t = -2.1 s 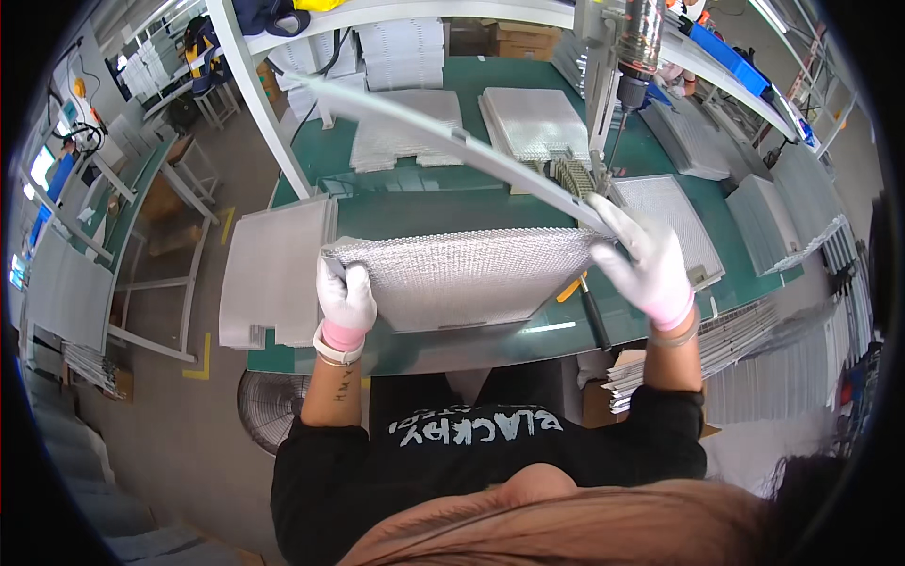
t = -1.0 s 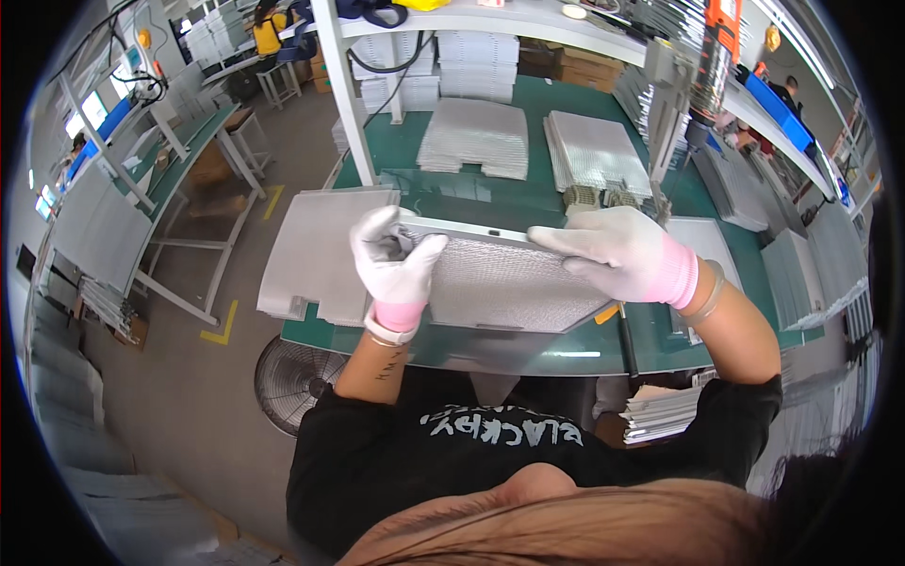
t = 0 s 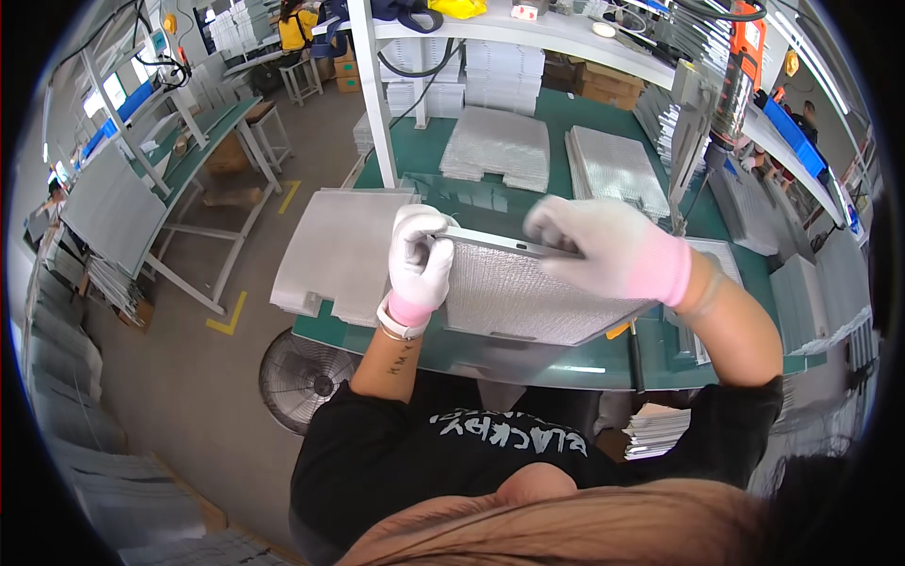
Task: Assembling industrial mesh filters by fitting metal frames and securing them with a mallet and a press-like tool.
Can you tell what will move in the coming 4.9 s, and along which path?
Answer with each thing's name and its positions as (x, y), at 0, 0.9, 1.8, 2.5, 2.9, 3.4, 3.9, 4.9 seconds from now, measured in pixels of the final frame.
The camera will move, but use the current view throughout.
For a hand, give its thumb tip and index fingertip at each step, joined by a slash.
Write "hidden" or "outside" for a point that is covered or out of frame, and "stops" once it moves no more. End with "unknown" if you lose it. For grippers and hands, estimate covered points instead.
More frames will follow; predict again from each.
metal-framed mesh filter: (520, 290) (506, 237) (497, 230) (497, 224) (506, 218) (507, 214) (506, 210) (504, 202)
black-handled mallet: (635, 351) (628, 332) (732, 229) (661, 261) (647, 287) (612, 331) stops
electric screwdriver with gray press-like attachment: (713, 116) (713, 116) (713, 116) (713, 116) (713, 116) (713, 116) (667, 134) (609, 162)
left hand: (451, 241)/(440, 219) (575, 243)/(592, 237) (604, 246)/(606, 191) (603, 243)/(609, 185) (605, 246)/(611, 197) (606, 246)/(588, 239) (612, 241)/(597, 234) (614, 252)/(604, 241)
right hand: (553, 262)/(538, 237) (629, 358)/(640, 339) (718, 295)/(737, 241) (678, 311)/(681, 257) (657, 334)/(659, 288) (737, 188)/(762, 159) (740, 58)/(731, 58) (676, 92)/(653, 57)

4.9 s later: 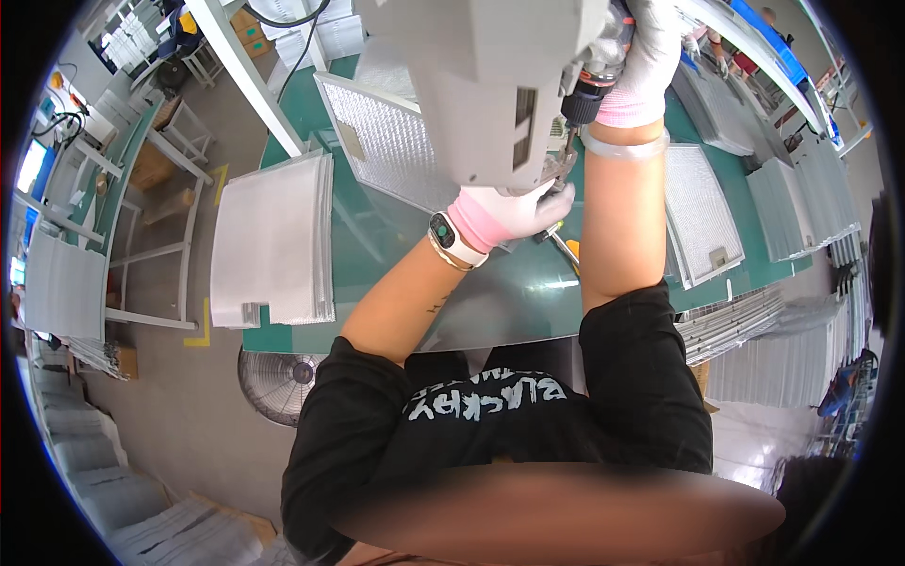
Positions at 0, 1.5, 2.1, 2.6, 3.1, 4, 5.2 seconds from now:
metal-framed mesh filter: (413, 151) (456, 311) (482, 352) (483, 361) stops
electric screwdriver with gray press-like attachment: (544, 78) (591, 93) (570, 133) (641, 93) (681, 134) stops
left hand: (570, 188)/(555, 176) (427, 233)/(409, 222) (468, 319)/(463, 306) (478, 334)/(473, 312) (471, 326)/(474, 300) (473, 323)/(466, 306) (464, 327)/(460, 309)
right hand: outside outside (701, 51)/(660, 73) outside (506, 334)/(507, 272) (499, 326)/(520, 300) (500, 325)/(525, 305)

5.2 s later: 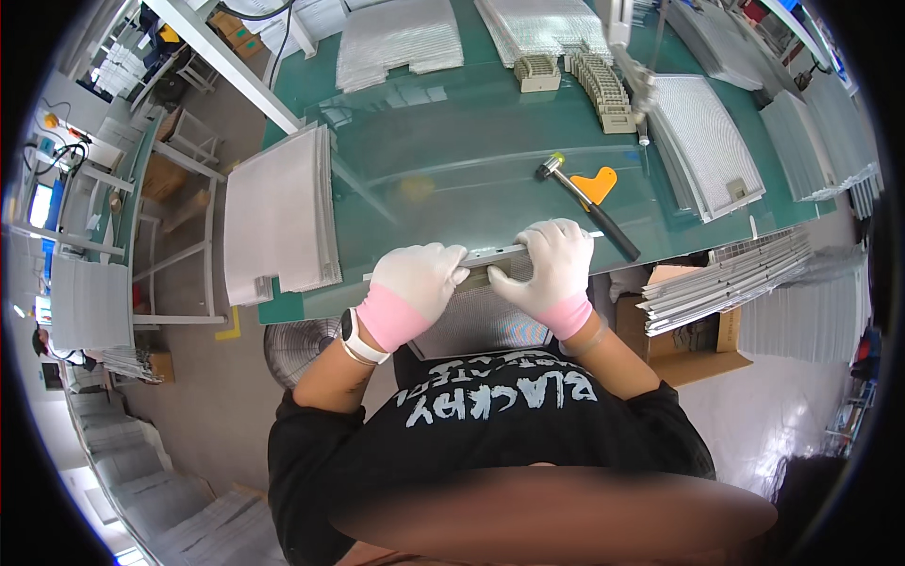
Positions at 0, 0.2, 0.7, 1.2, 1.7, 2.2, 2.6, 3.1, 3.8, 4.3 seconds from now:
metal-framed mesh filter: (481, 307) (482, 307) (489, 311) (484, 296) (499, 293) (497, 217) (509, 218) (525, 208) (503, 205) (470, 281)
left hand: (463, 274)/(458, 256) (464, 278)/(457, 254) (483, 283)/(468, 273) (439, 265)/(433, 235) (438, 246)/(466, 230) (451, 136)/(466, 126) (452, 196)/(466, 184) (442, 209)/(470, 181) (407, 191)/(417, 161) (384, 222)/(399, 202)
right hand: (501, 270)/(524, 246) (499, 268)/(524, 244) (511, 274)/(515, 247) (525, 254)/(528, 226) (543, 237)/(534, 210) (567, 140)/(580, 143) (585, 143)/(593, 147) (612, 133)/(614, 142) (600, 147)/(601, 139) (585, 314)/(568, 235)

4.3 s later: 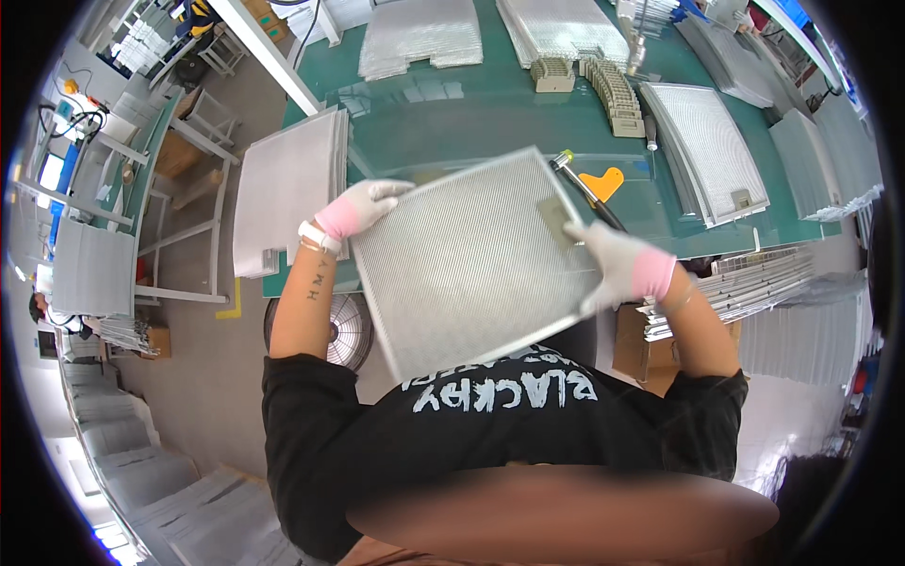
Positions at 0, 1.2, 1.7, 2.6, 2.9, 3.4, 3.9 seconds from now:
metal-framed mesh filter: (474, 266) (471, 292) (473, 293) (459, 247) (459, 251) (469, 278) (495, 244)
left hand: (394, 203)/(411, 186) (422, 238)/(426, 224) (545, 242)/(557, 227) (547, 306)/(558, 237) (552, 301)/(557, 240) (544, 234)/(554, 199) (523, 189)/(505, 165)
right hand: (585, 306)/(572, 228) (579, 345)/(539, 295) (574, 328)/(528, 281) (555, 305)/(537, 281) (563, 312)/(548, 289) (567, 310)/(530, 279) (578, 223)/(603, 171)

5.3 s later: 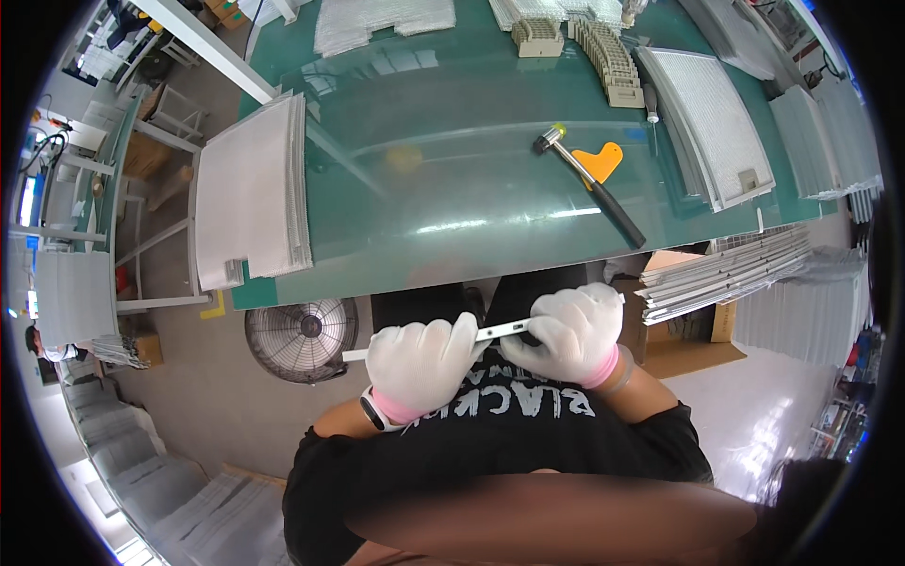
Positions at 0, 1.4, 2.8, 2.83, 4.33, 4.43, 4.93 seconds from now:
metal-framed mesh filter: (488, 340) (485, 354) (428, 192) (438, 178) (445, 150) (448, 139) (451, 128)
black-handled mallet: (593, 184) (593, 184) (602, 196) (605, 196) (619, 218) stops
left hand: (480, 339)/(460, 323) (472, 352)/(447, 362) (343, 156)/(332, 145) (348, 130)/(332, 120) (357, 168)/(342, 128) (351, 163)/(337, 120) (353, 156)/(346, 104)
right hand: (516, 326)/(547, 336) (519, 339)/(539, 336) (609, 218)/(619, 184) (604, 224)/(611, 184) (458, 235)/(460, 196) stops

